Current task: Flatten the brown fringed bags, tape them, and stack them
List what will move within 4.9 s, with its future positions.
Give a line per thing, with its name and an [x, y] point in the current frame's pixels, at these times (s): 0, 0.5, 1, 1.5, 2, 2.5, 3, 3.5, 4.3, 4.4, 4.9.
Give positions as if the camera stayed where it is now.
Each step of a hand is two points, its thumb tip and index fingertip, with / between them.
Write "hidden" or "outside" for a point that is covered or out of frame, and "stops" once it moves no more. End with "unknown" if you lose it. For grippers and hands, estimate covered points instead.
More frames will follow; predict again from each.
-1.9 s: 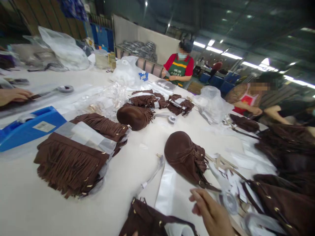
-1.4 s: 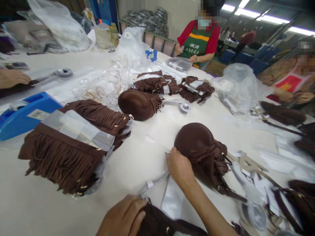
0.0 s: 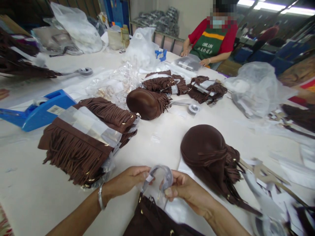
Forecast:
short plastic-wrapped strap: [160, 174] [164, 176] [166, 173] [165, 171] [164, 171] [163, 173] [162, 172] [162, 173] [161, 176] stops
left hand: [151, 174]/[158, 175] [156, 177]/[163, 174] [158, 179]/[163, 185] [159, 177]/[162, 187] [156, 175]/[162, 185] [158, 178]/[160, 189] [157, 176]/[160, 189] [159, 179]/[163, 186] [160, 180]/[165, 185] stops
right hand: [167, 194]/[160, 180] [165, 177]/[162, 175] [168, 170]/[168, 173] [162, 177]/[167, 172] [162, 174]/[165, 171] [161, 182]/[161, 178] [163, 172]/[163, 175] [164, 169]/[163, 173] [162, 173]/[161, 177] [162, 173]/[161, 177] [161, 178]/[163, 174]

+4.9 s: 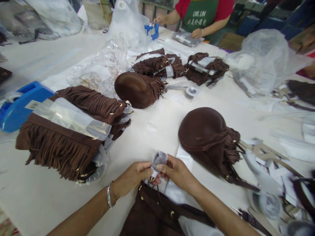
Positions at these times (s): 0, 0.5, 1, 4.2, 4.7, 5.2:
brown fringed bag: [157, 216] [169, 225] [165, 226] hidden hidden hidden
short plastic-wrapped strap: [158, 163] [169, 183] [168, 186] hidden hidden hidden
hang tag with string: hidden hidden hidden [85, 107] [10, 22] hidden
left hand: [156, 171]/[161, 173] [156, 184]/[163, 173] [148, 199]/[158, 190] unknown
right hand: [158, 167]/[160, 163] [171, 175]/[172, 177] [172, 178]/[172, 181] [75, 94]/[78, 93] [17, 28]/[36, 35] unknown

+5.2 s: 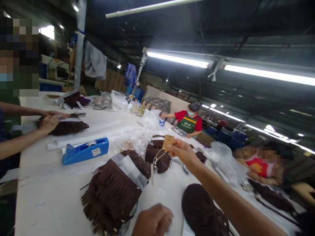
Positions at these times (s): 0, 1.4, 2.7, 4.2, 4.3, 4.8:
hang tag with string: [168, 143] outside outside [173, 226] stops
right hand: [167, 147]/[168, 146] outside outside outside outside outside

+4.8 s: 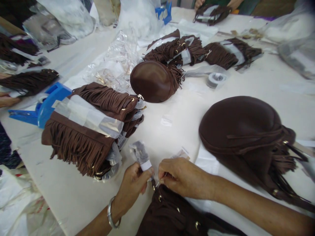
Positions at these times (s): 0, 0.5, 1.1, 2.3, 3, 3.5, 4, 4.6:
hang tag with string: [182, 155] [181, 156] [182, 157] [181, 157] [174, 158] hidden hidden [165, 173]
left hand: [153, 168]/[150, 174] [152, 169]/[150, 173] [151, 168]/[149, 175] [145, 190]/[147, 194] [143, 183]/[139, 190] [142, 172]/[143, 175] [150, 180]/[150, 185] [146, 185]/[155, 175]
right hand: [168, 179]/[162, 182] [166, 178]/[162, 180] [163, 179]/[159, 185] [153, 178]/[155, 182] [158, 179]/[151, 185] [157, 179]/[151, 182] [160, 174]/[156, 177] [169, 177]/[164, 170]

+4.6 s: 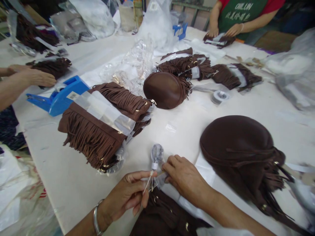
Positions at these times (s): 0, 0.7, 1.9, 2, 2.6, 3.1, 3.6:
brown fringed bag: [165, 218] [165, 218] [165, 218] [165, 218] [183, 224] outside [200, 232]
short plastic-wrapped strap: [157, 156] [157, 156] [157, 156] [158, 156] [179, 179] [178, 196] [179, 188]
hang tag with string: [162, 177] [158, 180] hidden hidden [120, 193] stops
left hand: [149, 183]/[157, 176] [158, 183]/[158, 160] unknown
right hand: [168, 179]/[165, 172] [161, 191]/[154, 185] [167, 175]/[168, 176] [164, 157]/[164, 153] [184, 179]/[179, 176] [181, 205]/[178, 197] [183, 192]/[178, 181]

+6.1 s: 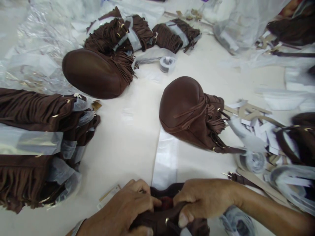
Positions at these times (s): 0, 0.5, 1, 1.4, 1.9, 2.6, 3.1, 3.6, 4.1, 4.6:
brown fringed bag: [167, 218] [170, 234] outside outside outside outside outside outside outside outside
coiled plastic-wrapped strap: [237, 222] [237, 222] [237, 222] [241, 230] [261, 193] hidden hidden hidden hidden hidden
left hand: [147, 228]/[152, 219] outside/[152, 229] [160, 222]/[153, 218] [185, 233]/[185, 219] outside outside/[174, 234] [176, 217]/[168, 218] [158, 216]/[153, 212] [146, 207]/[141, 205] outside
right hand: [184, 229]/[188, 225] [180, 226]/[182, 227] [177, 219]/[177, 208] outside/[259, 232] [270, 198]/[274, 181] [189, 227]/outside outside/[177, 220] [188, 230]/[186, 207] [193, 203]/[189, 200] outside/[206, 216]

